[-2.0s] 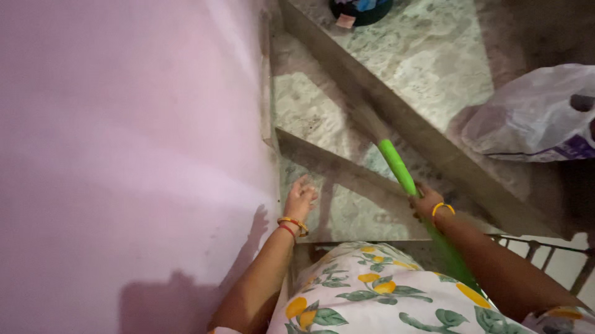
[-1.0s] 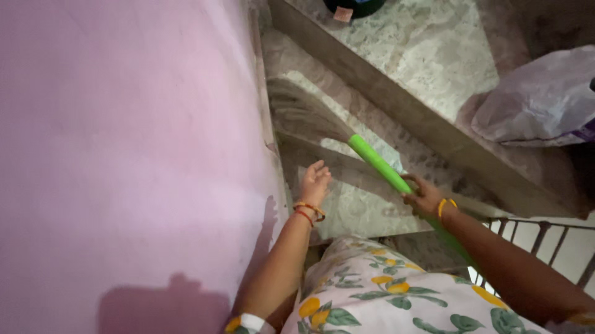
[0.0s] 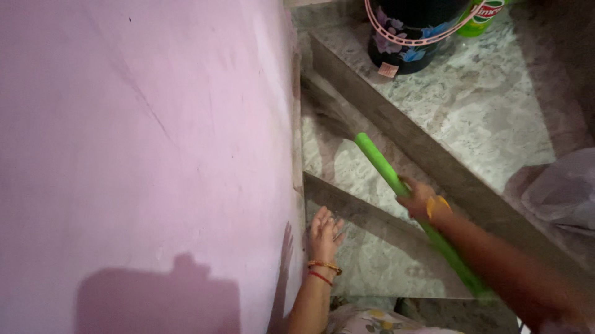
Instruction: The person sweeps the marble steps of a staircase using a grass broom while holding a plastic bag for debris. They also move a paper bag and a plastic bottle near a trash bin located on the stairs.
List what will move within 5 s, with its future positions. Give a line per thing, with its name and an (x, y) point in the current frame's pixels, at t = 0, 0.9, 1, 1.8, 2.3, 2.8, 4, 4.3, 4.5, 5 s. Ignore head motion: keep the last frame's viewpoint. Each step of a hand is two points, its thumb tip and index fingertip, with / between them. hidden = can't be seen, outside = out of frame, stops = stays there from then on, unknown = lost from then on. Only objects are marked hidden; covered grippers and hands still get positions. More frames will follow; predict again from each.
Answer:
grass broom with green handle: (369, 148) (380, 137) (376, 126) (357, 124) (366, 133) (368, 151) (355, 206) (437, 194) (405, 171) (442, 214)
left hand: (330, 220)/(326, 208) (329, 217)/(326, 207) (329, 217)/(326, 206) (332, 221)/(330, 210) (331, 219)/(329, 207) (337, 220)/(335, 208) (351, 248)/(348, 238) (353, 260)/(351, 248) (374, 266)/(372, 254) (376, 291)/(372, 276)
right hand: (397, 200)/(398, 177) (405, 229)/(407, 193) (397, 221)/(397, 185) (388, 195)/(380, 165) (404, 233)/(398, 195) (419, 243)/(411, 204) (404, 262)/(391, 227) (525, 299)/(507, 243) (452, 245)/(441, 200) (569, 237)/(525, 193)

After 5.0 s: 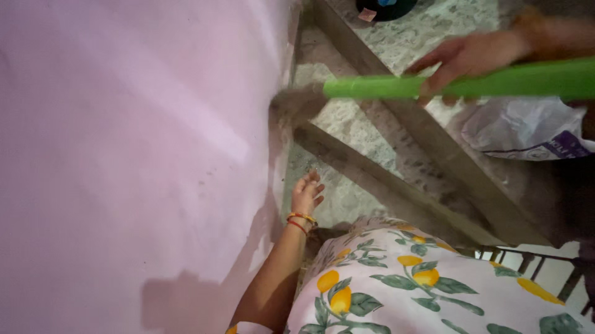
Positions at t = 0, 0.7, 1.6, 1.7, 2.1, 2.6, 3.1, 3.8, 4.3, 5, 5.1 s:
grass broom with green handle: (344, 89) (329, 127) (335, 107) (351, 79) (351, 46) (291, 54) (337, 17) (341, 53) (300, 94) (322, 56) (305, 86)
left hand: (314, 183)/(315, 174) (325, 183)/(327, 173) (320, 164)/(322, 156) (322, 160)/(324, 151) (313, 153)/(316, 145) (290, 151)/(295, 143) (323, 140)/(326, 131) (315, 149)/(319, 141) (313, 154)/(317, 146) (322, 151)/(326, 142) (321, 151)/(324, 142)
right hand: (421, 98)/(412, 79) (391, 129)/(381, 114) (419, 98)/(408, 91) (444, 81)/(432, 69) (385, 97)/(385, 68) (309, 89)/(309, 71) (391, 57)/(393, 34) (442, 49)/(425, 39) (337, 120)/(331, 98) (357, 99)/(356, 74) (339, 123)/(337, 100)

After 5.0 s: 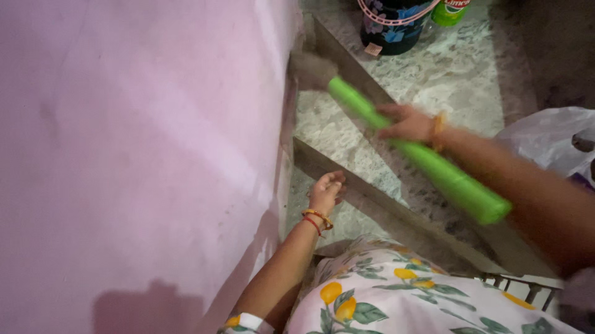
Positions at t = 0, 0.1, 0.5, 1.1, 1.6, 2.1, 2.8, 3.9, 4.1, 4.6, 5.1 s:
grass broom with green handle: (346, 95) (327, 123) (365, 104) (344, 15) (349, 56) (346, 66) (337, 54) (347, 64) (350, 75) (338, 65) (341, 88)
left hand: (338, 184)/(341, 175) (336, 184)/(338, 175) (335, 181)/(338, 173) (313, 148)/(317, 140) (313, 142)/(318, 136) (315, 148)/(320, 140) (318, 147)/(322, 141) (318, 151)/(323, 143) stops
right hand: (383, 138)/(378, 112) (363, 161)/(358, 137) (436, 156)/(422, 131) (359, 104)/(367, 68) (365, 108)/(370, 83) (349, 126)/(359, 105) (348, 142)/(355, 111) (354, 116)/(363, 96) (355, 128)/(364, 108) (340, 130)/(345, 104) (346, 150)/(351, 125)

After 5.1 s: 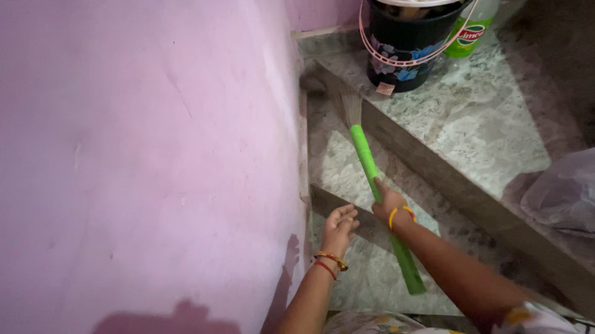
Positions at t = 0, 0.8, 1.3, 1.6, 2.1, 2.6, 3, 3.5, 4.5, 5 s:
grass broom with green handle: (359, 139) (344, 150) (348, 143) (355, 129) (356, 151) (350, 155) (358, 158) (395, 203) (436, 247) (453, 263)
left hand: (349, 218)/(352, 207) (339, 216)/(340, 205) (339, 218)/(340, 206) (339, 216)/(340, 206) (338, 215)/(339, 205) (339, 216)/(340, 205) (340, 221)/(341, 211) (345, 226)/(347, 218) (380, 269)/(381, 260) (408, 284)/(407, 274)
right hand: (376, 205)/(376, 177) (366, 194)/(364, 171) (364, 181)/(361, 165) (379, 198)/(379, 167) (400, 219)/(390, 188) (379, 199)/(373, 174) (373, 201)/(374, 180) (467, 278)/(445, 239) outside/(512, 294) outside/(491, 316)

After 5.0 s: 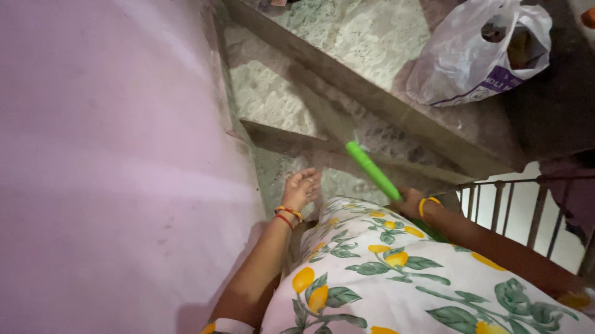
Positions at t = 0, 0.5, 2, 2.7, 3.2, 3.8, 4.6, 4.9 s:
grass broom with green handle: (360, 156) (372, 138) (258, 71) (318, 128) (312, 122) (320, 114) (277, 101) (311, 140)
left hand: (312, 179)/(314, 172) (317, 181)/(319, 175) (266, 179)/(271, 172) (285, 178)/(288, 173) (289, 178)/(293, 172) (277, 167)/(280, 160) (273, 169)/(276, 160) (280, 173)/(282, 168)
right hand: (392, 204)/(393, 192) (407, 193)/(411, 174) (269, 96)/(274, 95) (392, 147)/(371, 126) (346, 162)/(347, 142) (343, 151)/(347, 138) (319, 127)/(304, 111) (379, 155)/(356, 142)

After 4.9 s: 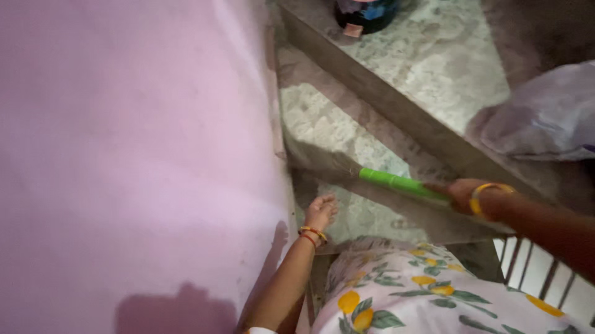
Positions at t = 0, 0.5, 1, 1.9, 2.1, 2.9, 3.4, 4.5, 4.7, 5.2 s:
grass broom with green handle: (375, 176) (423, 178) (401, 201) (473, 264) (436, 245) outside (469, 270) (440, 317) (426, 271) (389, 247)
left hand: (331, 205)/(333, 198) (361, 217)/(363, 210) (370, 222)/(369, 215) (399, 234)/(404, 229) (396, 237)/(401, 232) (425, 260)/(433, 260) (417, 255)/(423, 254) (379, 248)/(384, 246) (358, 240)/(363, 237) (325, 240)/(327, 233)
right hand: (455, 203)/(426, 185) (451, 236)/(454, 220) (464, 258)/(457, 235) outside (471, 318)/(476, 300) outside outside outside outside/(480, 333) (440, 310)/(444, 291)

